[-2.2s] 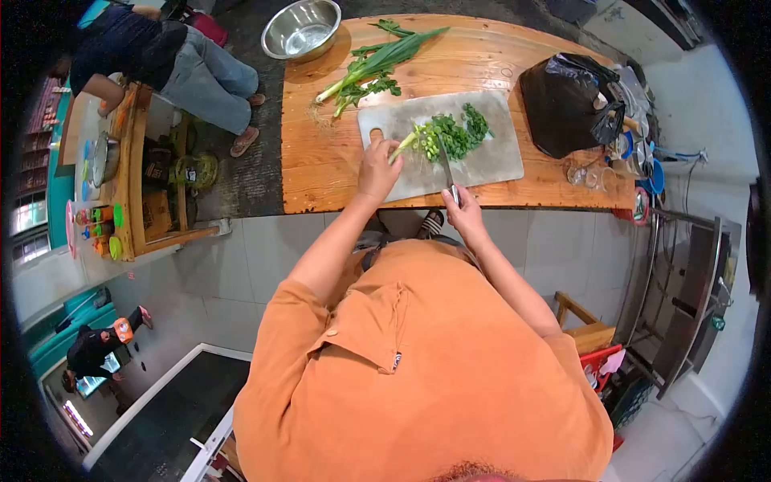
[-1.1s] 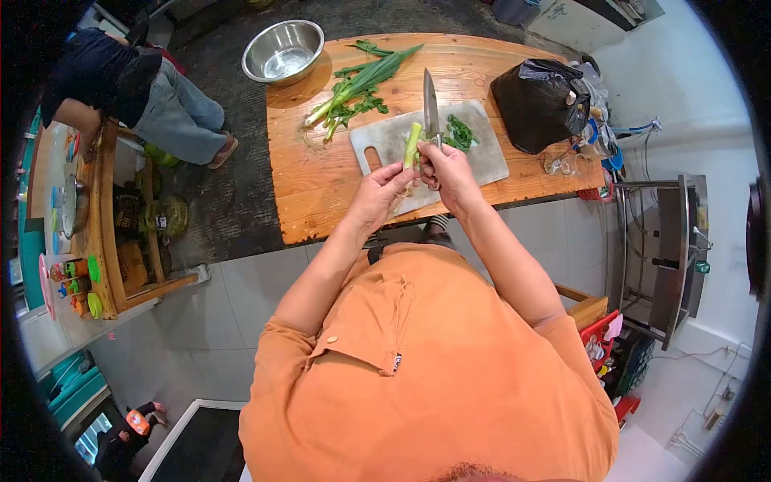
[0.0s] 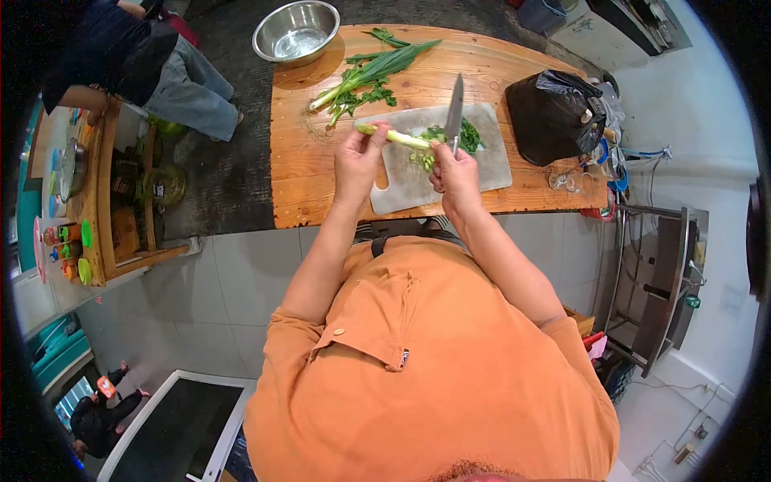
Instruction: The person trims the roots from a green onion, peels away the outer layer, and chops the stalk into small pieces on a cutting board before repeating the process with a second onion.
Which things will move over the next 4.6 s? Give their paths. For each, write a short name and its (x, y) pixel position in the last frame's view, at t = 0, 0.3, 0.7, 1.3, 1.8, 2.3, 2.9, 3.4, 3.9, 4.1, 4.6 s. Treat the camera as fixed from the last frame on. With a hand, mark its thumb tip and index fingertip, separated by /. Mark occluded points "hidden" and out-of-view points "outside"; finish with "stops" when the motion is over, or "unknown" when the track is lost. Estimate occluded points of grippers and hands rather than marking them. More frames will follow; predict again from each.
kitchen knife: (454, 119) (469, 133) (446, 160) (531, 161) (477, 128) (417, 102) (406, 98) (406, 107) (401, 114) (406, 118) (456, 136)
short green onion stalk: (395, 136) (338, 121) (330, 136) (371, 160) (401, 151) (402, 158) (386, 153) (390, 159) (385, 158) (373, 152) (336, 142)
pale green onion peel: hidden (429, 152) (429, 189) (485, 181) (519, 177) stops
left hand: (385, 129)/(388, 123) (329, 117)/(335, 112) (314, 119)/(316, 118) (359, 133)/(364, 134) (405, 143)/(401, 130) (407, 157)/(402, 136) (395, 163)/(386, 139) (397, 162)/(388, 136) (375, 142)/(381, 135) (358, 134)/(369, 129) (318, 129)/(330, 119)
right hand: (433, 143)/(437, 154) (451, 148)/(454, 161) (437, 184)/(442, 192) (527, 182)/(530, 187) (464, 152)/(464, 156) (406, 138)/(408, 141) (398, 138)/(400, 140) (399, 146)/(400, 149) (395, 146)/(397, 154) (401, 155)/(402, 161) (446, 167)/(448, 176)

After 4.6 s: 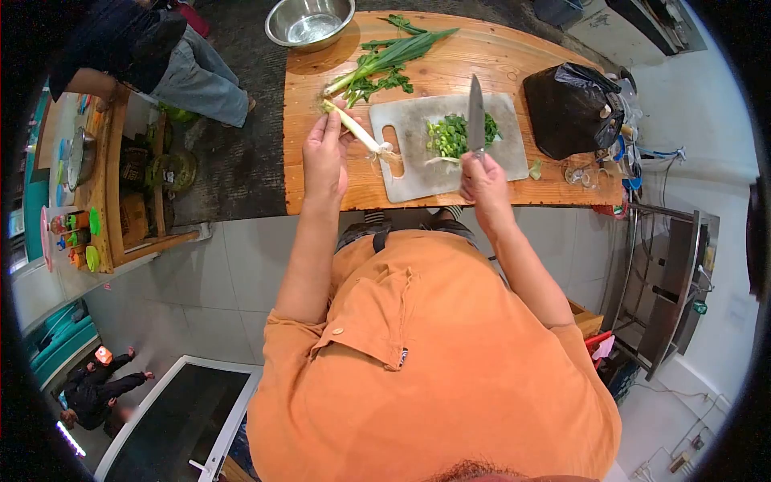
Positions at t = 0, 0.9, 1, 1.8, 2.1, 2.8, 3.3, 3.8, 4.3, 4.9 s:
kitchen knife: (476, 124) (481, 179) (456, 185) (435, 190) (434, 191) (427, 190) (468, 201) (532, 181) (520, 195) (462, 181)
short green onion stalk: (352, 127) (408, 174) (403, 176) (400, 180) (399, 180) (394, 178) (393, 177) (407, 173) stops
tuft of onion roots: hidden hidden hidden hidden hidden (434, 180) (466, 186) (536, 163) (546, 160) (546, 160)
left hand: (334, 113)/(345, 103) (395, 169)/(395, 173) (395, 174)/(394, 179) (393, 180)/(392, 185) (393, 179)/(392, 184) (386, 177)/(387, 182) (385, 175)/(384, 180) (400, 173)/(397, 177) stops
right hand: (465, 155)/(467, 165) (487, 197)/(487, 197) (466, 210)/(465, 206) (443, 215)/(441, 194) (443, 214)/(440, 195) (434, 215)/(433, 193) (471, 227)/(471, 207) (531, 200)/(534, 186) (520, 212)/(521, 197) (481, 195)/(475, 185)

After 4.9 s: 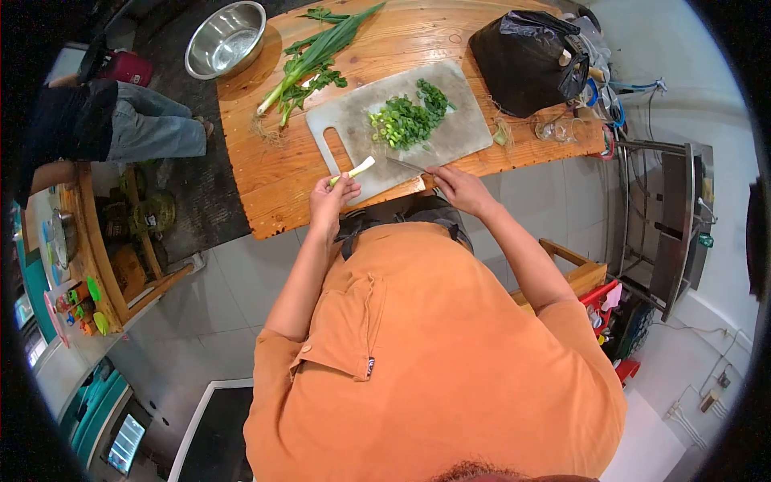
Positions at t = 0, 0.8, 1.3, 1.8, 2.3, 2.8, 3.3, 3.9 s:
kitchen knife: (416, 169) (416, 160) (392, 130) (417, 128) (413, 144) (421, 138) (398, 126) (413, 135)
pile of chopped green onion: (407, 117) (407, 117) (412, 113) (412, 113) (412, 113) (417, 108) (422, 107) (428, 100)
right hand: (439, 180)/(431, 169) (426, 168)/(422, 161) (405, 149)/(404, 140) (426, 143)/(421, 138) (427, 158)/(424, 151) (436, 153)/(432, 146) (400, 137)/(401, 130) (426, 153)/(422, 146)

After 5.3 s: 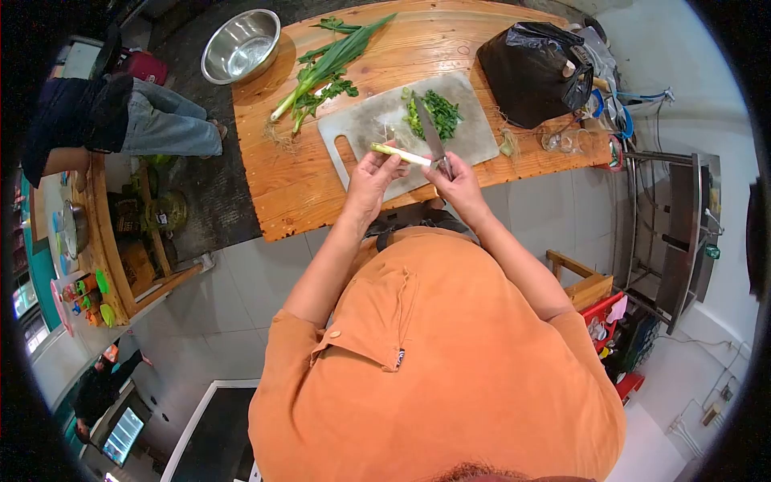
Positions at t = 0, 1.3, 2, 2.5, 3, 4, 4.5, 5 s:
kitchen knife: (432, 135) (424, 105) (429, 100) (428, 99) (426, 97) (430, 100) (441, 107) (520, 132)
short green onion stalk: (401, 154) (416, 162) (416, 166) (415, 161) (413, 158) (421, 166) (435, 173) (480, 178)
left hand: (396, 156)/(396, 144) (421, 167)/(421, 146) (421, 166)/(424, 151) (424, 167)/(423, 143) (425, 164)/(418, 142) (424, 164)/(431, 165) (440, 171)/(445, 180) (487, 176)/(489, 164)
right hand: (424, 168)/(426, 163) (426, 141)/(429, 144) (426, 137)/(432, 141) (427, 137)/(429, 140) (424, 137)/(427, 140) (429, 138)/(431, 141) (446, 146)/(454, 154) (510, 165)/(507, 170)

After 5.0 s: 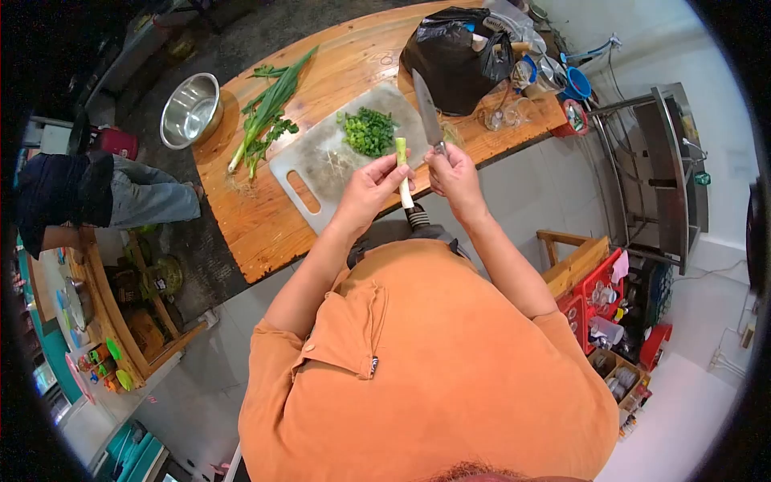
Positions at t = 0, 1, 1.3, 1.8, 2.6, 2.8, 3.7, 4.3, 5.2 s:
kitchen knife: (429, 117) (479, 100) (493, 100) (479, 102) (487, 93) (491, 93) (469, 117) (483, 97) (470, 111)
short green onion stalk: (402, 172) (480, 145) (485, 141) (481, 141) (471, 132) (470, 130) (466, 129) (454, 126) (454, 125)
left hand: (405, 168)/(410, 157) (488, 149)/(479, 132) (491, 138)/(483, 127) (486, 142)/(481, 128) (476, 129)/(465, 117) (474, 127)/(464, 115) (461, 124)/(463, 114) (450, 123)/(450, 114) (452, 121)/(449, 112)
right hand: (429, 152)/(427, 157) (484, 129)/(484, 136) (494, 128)/(492, 132) (487, 130)/(486, 134) (491, 122)/(492, 129) (493, 121)/(495, 129) (482, 137)/(476, 128) (485, 124)/(483, 130) (473, 138)/(472, 144)

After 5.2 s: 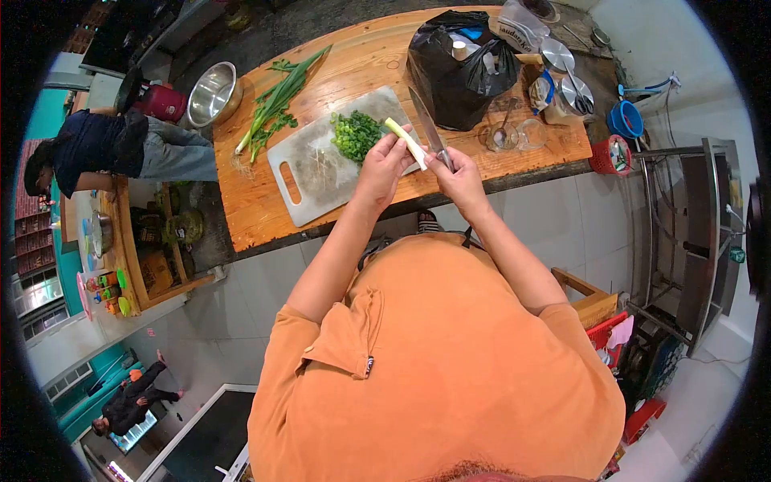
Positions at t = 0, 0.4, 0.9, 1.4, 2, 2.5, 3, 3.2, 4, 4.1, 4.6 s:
kitchen knife: (430, 128) (431, 128) (434, 126) (430, 134) (452, 123) (429, 147) (434, 145) (423, 155) (427, 135) (415, 147) (421, 136)
short green onion stalk: (408, 142) (409, 143) (409, 147) (402, 152) (397, 156) (394, 157) (404, 158) (407, 158) stops
left hand: (402, 138)/(410, 127) (414, 144)/(411, 131) (413, 151)/(413, 135) (411, 150)/(410, 139) (401, 156)/(401, 145) (394, 158)/(394, 147) (406, 163)/(402, 150) (411, 161)/(407, 149) stops
right hand: (427, 158)/(429, 165) (432, 155)/(437, 167) (436, 153)/(439, 164) (429, 158)/(436, 165) (454, 144)/(459, 148) (437, 155)/(434, 150) (440, 151)/(439, 149) (435, 162)/(434, 158) (442, 149)/(444, 143) (434, 159)/(437, 151) (437, 152)/(441, 144)

